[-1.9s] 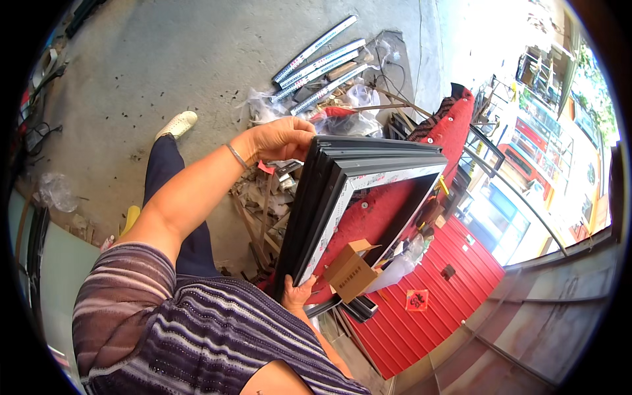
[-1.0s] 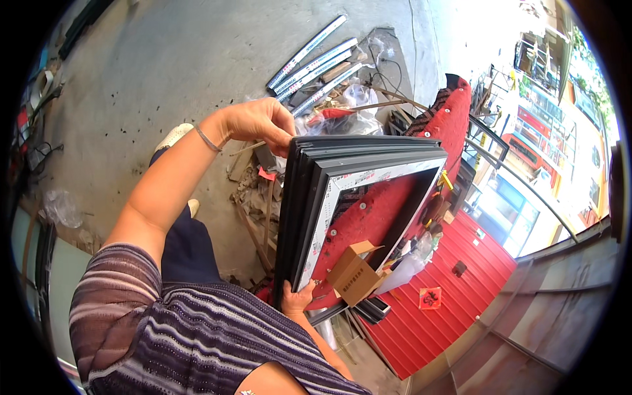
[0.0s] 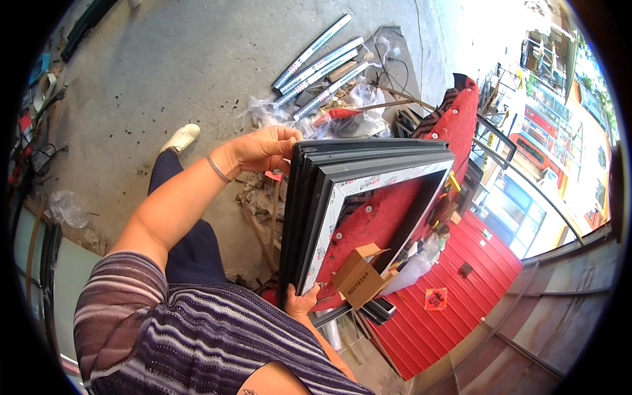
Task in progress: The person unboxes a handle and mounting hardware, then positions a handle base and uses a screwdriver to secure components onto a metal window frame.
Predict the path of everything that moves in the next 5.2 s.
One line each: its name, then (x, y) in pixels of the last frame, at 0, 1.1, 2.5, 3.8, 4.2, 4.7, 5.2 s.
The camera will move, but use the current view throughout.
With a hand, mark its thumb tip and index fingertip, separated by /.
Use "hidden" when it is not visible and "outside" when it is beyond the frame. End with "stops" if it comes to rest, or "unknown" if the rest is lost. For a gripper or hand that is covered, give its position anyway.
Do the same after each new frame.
dark metal window frame with white tape: (360, 225) (346, 223) (308, 255) (305, 261) (305, 266) (308, 309) (308, 311)
long strip of protective film: (237, 186) hidden (188, 204) (244, 304) (237, 302) (255, 314) (258, 298)
left hand: (293, 137)/(302, 147) (291, 151)/(298, 154) (172, 181)/(169, 189) (318, 230)/(306, 215) (280, 256)/(270, 237) (283, 313)/(275, 308) (279, 318)/(288, 308)
right hand: (287, 282)/(312, 279) (281, 279)/(303, 279) (261, 253)/(252, 250) (242, 343)/(238, 342) (235, 338)/(234, 335) (250, 324)/(255, 325) (265, 298)/(270, 295)

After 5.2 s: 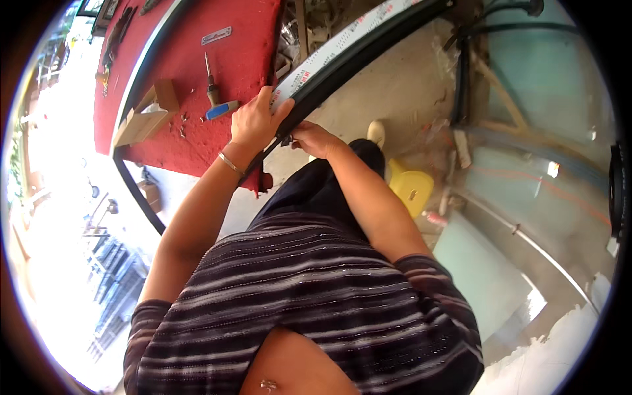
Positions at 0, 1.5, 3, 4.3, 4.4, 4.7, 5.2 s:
dark metal window frame with white tape: (232, 84) (230, 70) (250, 54) (272, 41) (271, 41) (269, 43) (263, 43)
long strip of protective film: (289, 140) (344, 95) (395, 58) (442, 153) (445, 150) (478, 131) (480, 84)
left hand: (292, 101)/(273, 92) (277, 103)/(259, 100) (264, 124)/(246, 121) (262, 127)/(246, 122) (262, 127)/(247, 122) (266, 121)/(251, 111) (289, 111)/(269, 110)
right hand: (289, 125)/(282, 119) (295, 122)/(292, 120) (363, 72)/(355, 61) (466, 160)/(471, 167) (469, 159)/(475, 165) (492, 147)/(496, 143) (497, 78)/(507, 76)

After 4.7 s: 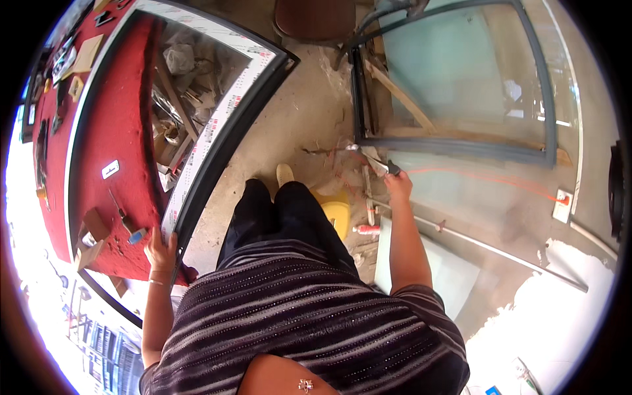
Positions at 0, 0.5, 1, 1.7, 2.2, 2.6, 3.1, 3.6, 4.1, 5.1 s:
dark metal window frame with white tape: (158, 143) (162, 141) (157, 169) (158, 148) (161, 148) (177, 156) (175, 154) (158, 165) stops
long strip of protective film: (370, 160) (356, 121) hidden hidden hidden hidden hidden hidden hidden hidden
black window handle: hidden hidden hidden (98, 22) (98, 22) (98, 22) (102, 11) (77, 152) (108, 219) (107, 121)
open cardboard box: (91, 237) (91, 237) (91, 237) (91, 237) (91, 237) (91, 237) (91, 237) (91, 237) (91, 237) (105, 237)
white wrapping sleeve: hidden (89, 238) (89, 238) (89, 238) (89, 238) (89, 238) (89, 238) (89, 238) (89, 238) (106, 234)
left hand: (172, 232)/(160, 225) (183, 225)/(170, 227) (175, 263)/(151, 256) (170, 254)/(153, 248) (157, 233)/(153, 233) (155, 233)/(155, 231) (153, 232)/(155, 237) (124, 177)/(126, 172) (130, 201)/(123, 201) (97, 227)/(101, 245)
right hand: (387, 172)/(393, 164) (374, 109)/(386, 101) (215, 156)/(223, 155) (222, 128)/(238, 142) (117, 23)/(123, 20) (120, 18)/(123, 13) (115, 5)/(118, 7) (116, 121)/(123, 122) (132, 186)/(143, 193) (114, 107)/(119, 100)

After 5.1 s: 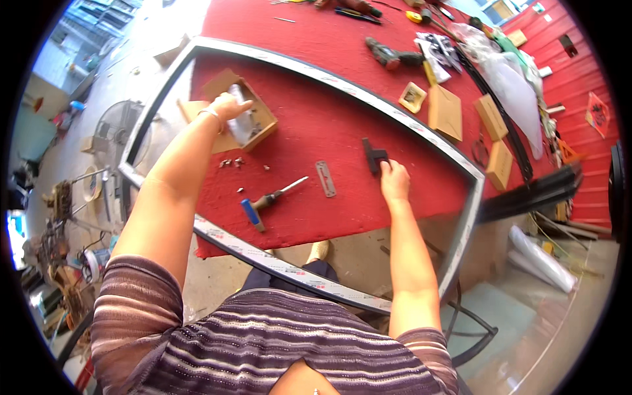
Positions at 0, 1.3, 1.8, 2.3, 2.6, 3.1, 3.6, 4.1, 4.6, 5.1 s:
open cardboard box: (235, 112) (287, 120) (268, 120) (258, 103) stops
white wrapping sleeve: (240, 117) (306, 173) (296, 230) (263, 200) (272, 199) (275, 206) (280, 215) (292, 206) (290, 228) (291, 210)
black window handle: hidden hidden hidden hidden hidden (259, 196) (263, 202) (294, 185) (277, 216) (258, 204)
left hand: (250, 106)/(225, 100) (285, 170)/(302, 166) (271, 231)/(290, 219) (237, 197)/(257, 192) (239, 190)/(255, 180) (239, 201)/(252, 201) (242, 215)/(263, 202) (269, 232)/(280, 237) (247, 202)/(274, 183) (251, 198)/(258, 201)
right hand: (384, 161)/(387, 160) (315, 144)/(332, 144) (297, 144)/(309, 128) (278, 195)/(273, 195) (279, 229)/(283, 220) (286, 242)/(276, 244) (281, 241)/(268, 266) (292, 233)/(278, 260) (301, 234)/(286, 246) (313, 231)/(322, 235)

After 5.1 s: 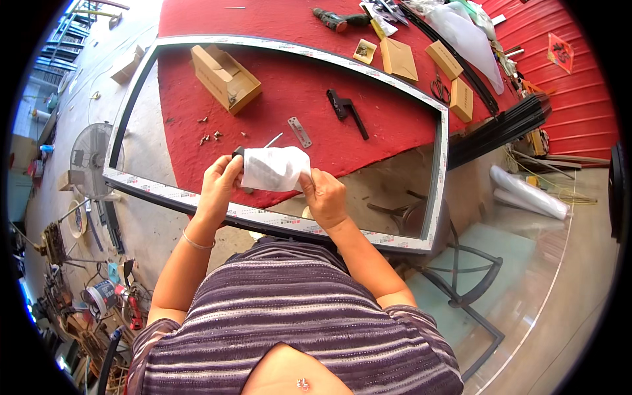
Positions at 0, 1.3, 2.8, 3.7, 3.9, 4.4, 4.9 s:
dark metal window frame with white tape: (281, 136) (281, 136) (281, 136) (271, 147) (275, 145) (285, 142) (282, 152)
white wrapping sleeve: (275, 169) (392, 83) stops
black window handle: (245, 161) (271, 174) (305, 167) (279, 220) (283, 239) (292, 262) (267, 252)
left hand: (237, 156)/(244, 159) (251, 147)/(267, 161) (296, 172)/(301, 147) (215, 215)/(216, 190) (215, 213)/(216, 188) (223, 213)/(220, 194) (226, 211)/(222, 190)
right hand: (300, 174)/(309, 178) (284, 172)/(290, 167) (316, 159)/(299, 175) (283, 210)/(267, 216) (296, 233)/(282, 229) (274, 266)/(282, 258) (254, 249)/(276, 240)

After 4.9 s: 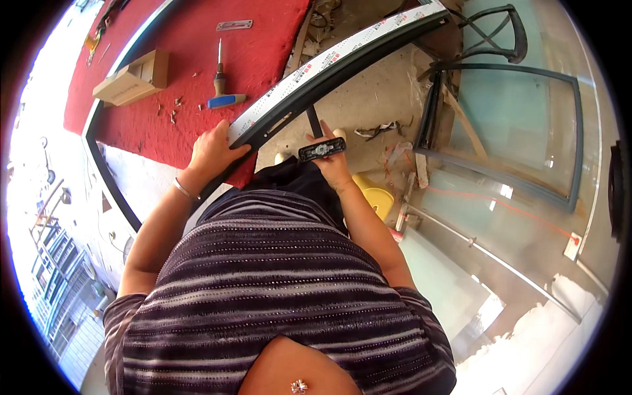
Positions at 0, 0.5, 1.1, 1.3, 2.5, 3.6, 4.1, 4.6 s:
black window handle: (320, 143) (339, 143) (338, 136) (340, 138) (315, 143) (297, 132) (296, 134) (292, 119)
small metal fork piece: hidden (141, 81) (152, 93) (146, 82) (293, 162) (283, 153) (278, 151) (272, 136)
left hand: (246, 145)/(224, 135) (134, 62)/(134, 56) (140, 93)/(144, 89) (141, 83)/(142, 82) (271, 164)/(279, 154) (266, 157)/(272, 147) (266, 156)/(269, 148) (257, 139)/(259, 132)
right hand: (306, 153)/(316, 125) (325, 153)/(329, 142) (322, 147)/(325, 135) (325, 147)/(329, 137) (294, 156)/(298, 145) (283, 149)/(282, 136) (286, 148)/(285, 134) (280, 139)/(281, 125)

